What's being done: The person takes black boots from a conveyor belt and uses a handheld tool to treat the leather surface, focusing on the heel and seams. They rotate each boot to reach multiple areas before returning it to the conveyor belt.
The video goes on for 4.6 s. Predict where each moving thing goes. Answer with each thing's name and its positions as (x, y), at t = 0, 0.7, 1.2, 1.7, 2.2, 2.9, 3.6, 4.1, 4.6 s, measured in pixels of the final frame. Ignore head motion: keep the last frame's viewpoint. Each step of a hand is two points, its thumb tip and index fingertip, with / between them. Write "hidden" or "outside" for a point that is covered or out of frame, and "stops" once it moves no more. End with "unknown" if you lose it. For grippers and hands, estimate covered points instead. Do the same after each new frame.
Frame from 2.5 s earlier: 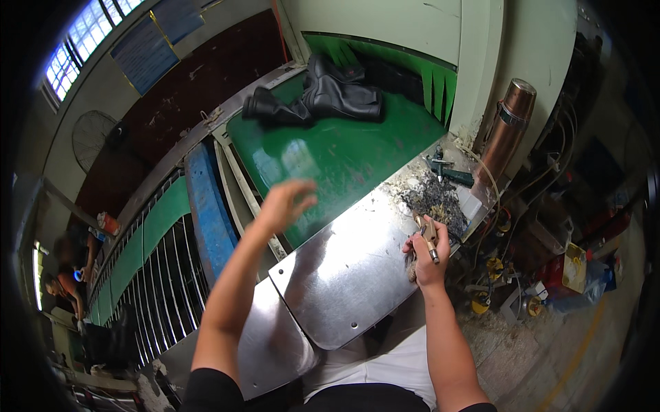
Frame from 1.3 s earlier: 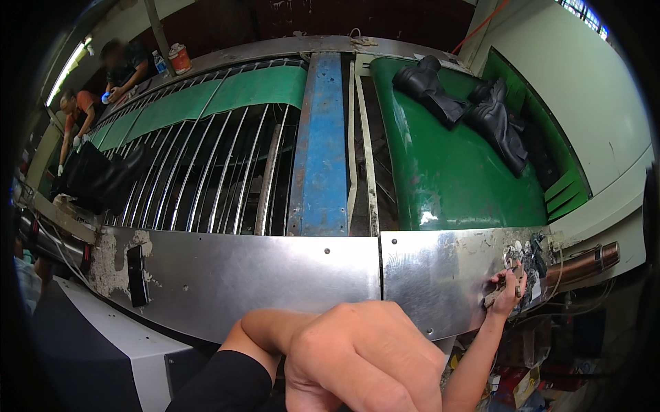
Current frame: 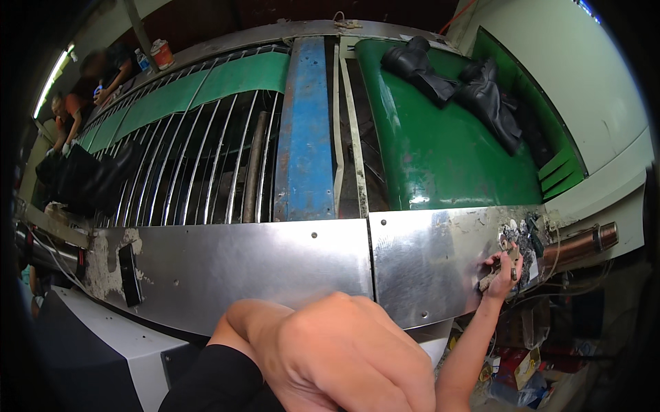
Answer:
left hand: outside outside outside outside outside outside (370, 405)/outside outside outside

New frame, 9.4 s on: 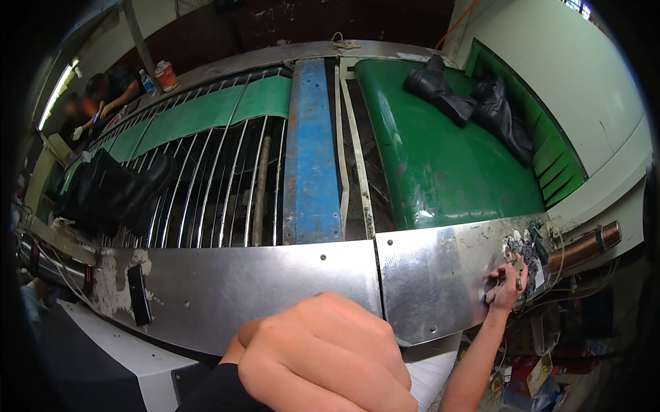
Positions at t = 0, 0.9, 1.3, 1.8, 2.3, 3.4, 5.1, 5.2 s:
brass handheld glue gun with hose: (515, 273) (514, 272) (511, 271) (508, 270) (511, 270) (504, 261) (401, 315) (401, 316)
black leather boot: (126, 190) (126, 190) (126, 190) (141, 187) (570, 354) (368, 308) (354, 285) (350, 285)
left hand: outside (273, 247)/(254, 207) (113, 130)/(101, 123) (151, 184)/(147, 190) (173, 192)/(209, 204) (409, 178)/(390, 162) (342, 139)/(355, 124) (335, 138)/(350, 124)
right hand: (510, 264)/(516, 253) (510, 263)/(515, 252) (507, 263)/(511, 252) (504, 262)/(510, 251) (505, 263)/(510, 252) (500, 255)/(505, 244) (392, 321)/(400, 298) (393, 321)/(401, 299)

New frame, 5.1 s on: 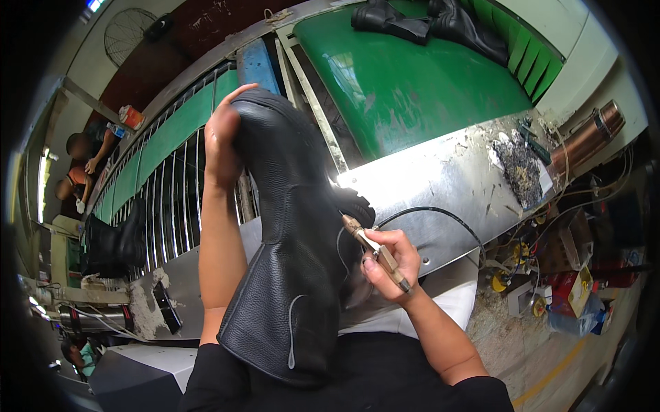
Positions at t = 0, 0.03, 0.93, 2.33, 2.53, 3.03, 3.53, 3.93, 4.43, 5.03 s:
brass handheld glue gun with hose: (375, 252) (376, 254) (355, 253) (439, 316) (450, 300) (466, 228) (421, 274) (493, 226) (508, 189) (520, 195)
black leather boot: (289, 232) (287, 233) (246, 212) (324, 206) (324, 200) (296, 214) (296, 234) (291, 223) (355, 1) (470, 57)
left hand: (231, 110)/(258, 89) (228, 112)/(255, 90) (232, 300)/(255, 298) (407, 259)/(440, 285) (413, 292)/(424, 278) (237, 238)/(224, 223) (247, 274)/(213, 250) (187, 215)/(194, 194) outside (219, 192)/(213, 182)
right hand: (368, 261)/(368, 235) (370, 261)/(370, 236) (340, 255)/(346, 231) (427, 319)/(443, 294) (437, 303)/(449, 278) (451, 229)/(450, 213) (410, 275)/(425, 252) (485, 227)/(488, 214) (504, 184)/(509, 173) (513, 187)/(519, 174)

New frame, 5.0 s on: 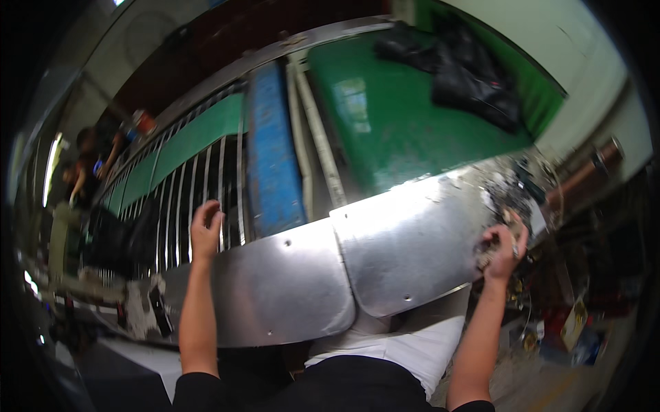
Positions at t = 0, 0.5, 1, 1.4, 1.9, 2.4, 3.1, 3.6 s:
brass handheld glue gun with hose: (509, 235) (512, 234) (503, 229) (507, 232) (502, 229) (506, 232) (457, 276) (327, 224)
black leather boot: (124, 239) (130, 239) (133, 235) (196, 241) (239, 261) (264, 323) (99, 373) (154, 301)
left hand: (218, 213)/(214, 202) (104, 229)/(91, 249) (115, 225)/(110, 230) (120, 224)/(131, 212) (184, 183)/(193, 183) (218, 192)/(237, 165) (230, 231)/(236, 152) (229, 175)/(248, 128)
right hand: (502, 227)/(511, 214) (511, 227)/(517, 213) (497, 225)/(505, 212) (498, 224)/(504, 210) (495, 225)/(501, 209) (500, 227)/(507, 213) (451, 265)/(457, 244) (310, 237)/(311, 197)

